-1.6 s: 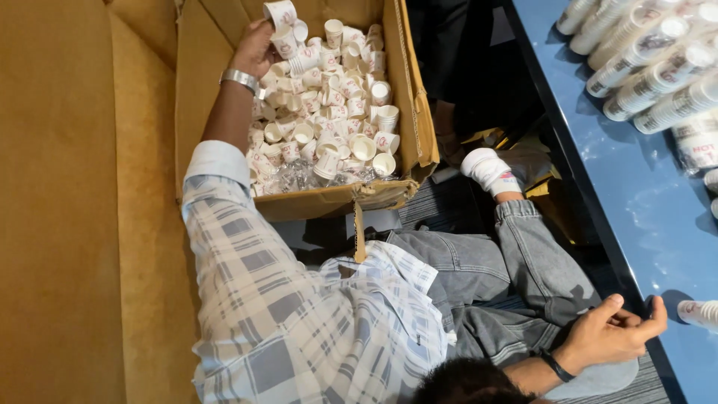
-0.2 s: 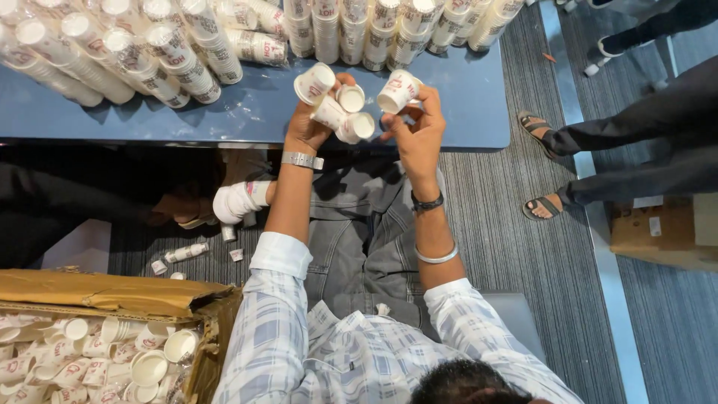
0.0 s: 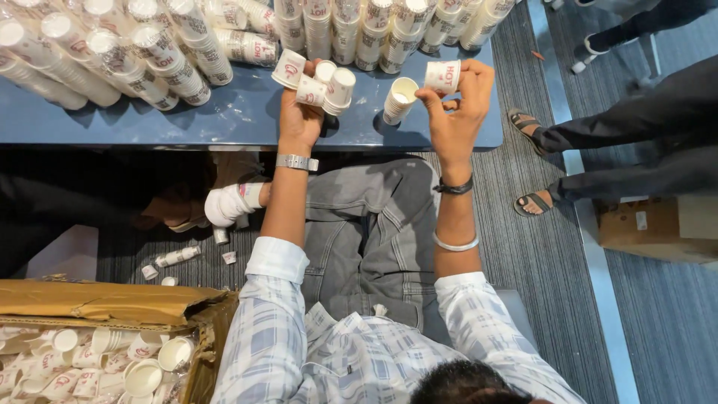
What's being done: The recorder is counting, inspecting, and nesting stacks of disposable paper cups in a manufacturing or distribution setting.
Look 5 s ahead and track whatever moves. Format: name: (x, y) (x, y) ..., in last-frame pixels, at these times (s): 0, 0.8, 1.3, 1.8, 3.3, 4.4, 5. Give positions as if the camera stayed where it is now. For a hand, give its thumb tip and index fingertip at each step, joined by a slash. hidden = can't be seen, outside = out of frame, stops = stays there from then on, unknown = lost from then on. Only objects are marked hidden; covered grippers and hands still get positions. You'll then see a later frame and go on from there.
handful of white paper cups: (315, 84) (327, 88) (332, 93) (336, 96) (328, 102) (346, 114) (346, 105)
white paper cup with red print: (443, 76) (404, 88) hidden hidden hidden hidden hidden
left hand: (296, 72)/(310, 65) (304, 72)/(318, 67) (312, 74)/(327, 68) (324, 78)/(339, 78) (313, 74)/(322, 72) (343, 93)/(345, 89) (332, 76)/(363, 87)
right hand: (418, 84)/(439, 77) (398, 101)/(403, 91) (336, 124)/(359, 95) (348, 119)/(372, 92) (325, 127)/(344, 86) (342, 135)/(345, 89) (346, 103)/(356, 93)

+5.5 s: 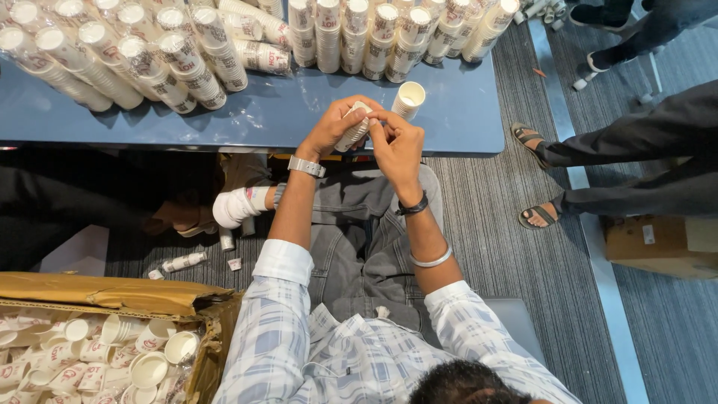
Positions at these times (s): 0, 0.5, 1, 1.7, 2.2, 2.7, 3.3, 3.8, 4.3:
left hand: (364, 109)/(376, 115) (351, 103)/(358, 100) (349, 107)/(369, 110) (339, 90)/(362, 117) (342, 89)/(363, 119) stops
right hand: (375, 118)/(372, 114) (416, 103)/(414, 100) (372, 123)/(373, 114) (369, 130)/(366, 119) (420, 99)/(420, 86) (412, 108)/(409, 99) (387, 113)/(385, 103) (403, 112)/(400, 96) (382, 117)/(380, 108)

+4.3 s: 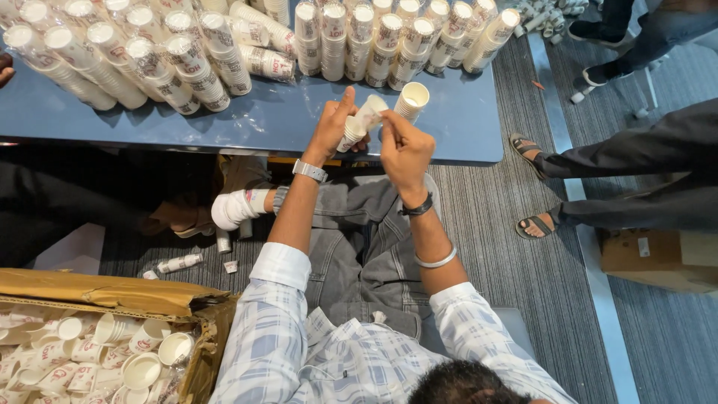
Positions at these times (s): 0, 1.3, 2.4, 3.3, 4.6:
tall stack of nested paper cups: (409, 104) (409, 104) (409, 104) (409, 104) (359, 125)
left hand: (348, 89)/(367, 127) (340, 89)/(368, 106) (335, 89)/(366, 103) (326, 85)/(364, 101) (377, 137)/(377, 105)
right hand: (387, 120)/(386, 111) (429, 91)/(425, 82) (415, 105)/(410, 93) (421, 93)/(416, 82) (395, 107)/(403, 88)

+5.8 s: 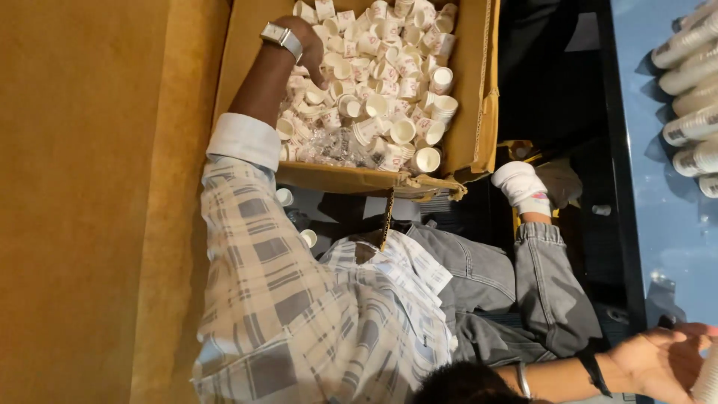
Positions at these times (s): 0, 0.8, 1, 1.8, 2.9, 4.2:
tall stack of nested paper cups: (709, 376) (697, 356) outside outside (717, 398) outside
clear plastic sleeve: hidden (353, 77) (508, 119) (653, 343) (626, 320) (638, 323)
left hand: (326, 85)/(320, 56) (351, 65)/(363, 58) (475, 104)/(505, 91) (656, 335)/(717, 341) (618, 283)/(602, 281) (654, 285)/(644, 268)
right hand: outside (708, 385)/outside (696, 392)/outside outside outside outside

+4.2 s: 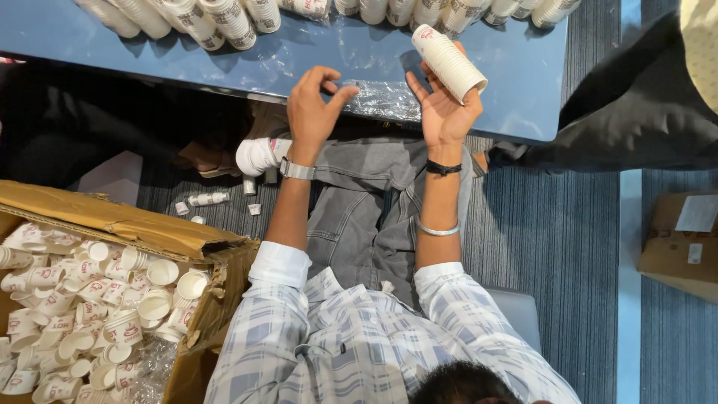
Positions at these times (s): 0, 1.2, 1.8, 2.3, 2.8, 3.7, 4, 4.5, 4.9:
tall stack of nested paper cups: (449, 64) (507, 92) (527, 137) (486, 146) (468, 151) (455, 150) (449, 152) (433, 113) (429, 106)
clear plastic sleeve: (381, 100) (422, 80) (406, 79) (402, 67) (420, 75) (423, 69) (420, 79) (427, 90) (427, 93)
left hand: (345, 79)/(331, 80) (368, 63)/(377, 55) (439, 145)/(423, 105) (409, 110)/(407, 107) (414, 116)/(408, 116) (441, 123)/(440, 118) (447, 133)/(446, 128) (459, 154)/(458, 150) (459, 161)/(456, 157)
right hand: (468, 77)/(456, 44) (529, 120)/(515, 70) (549, 157)/(536, 115) (519, 184)/(490, 120) (501, 185)/(468, 125) (468, 160)/(458, 126) (460, 162)/(450, 126) (443, 142)/(444, 128) (443, 137)/(443, 124)

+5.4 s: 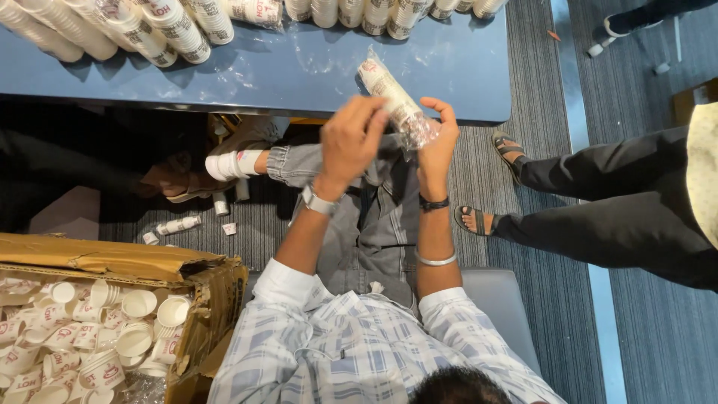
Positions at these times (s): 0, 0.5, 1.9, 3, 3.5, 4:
tall stack of nested paper cups: (393, 100) (387, 69) (439, 21) hidden hidden hidden
clear plastic sleeve: (395, 101) (392, 58) (439, 21) hidden hidden hidden
left hand: (390, 126)/(390, 106) (399, 97)/(378, 63) (379, 67)/(369, 61) unknown
right hand: (406, 119)/(424, 102) (426, 84)/(450, 40) (417, 44)/(446, 25) (245, 129)/(241, 130) (227, 142)/(232, 141) (226, 148)/(230, 147)

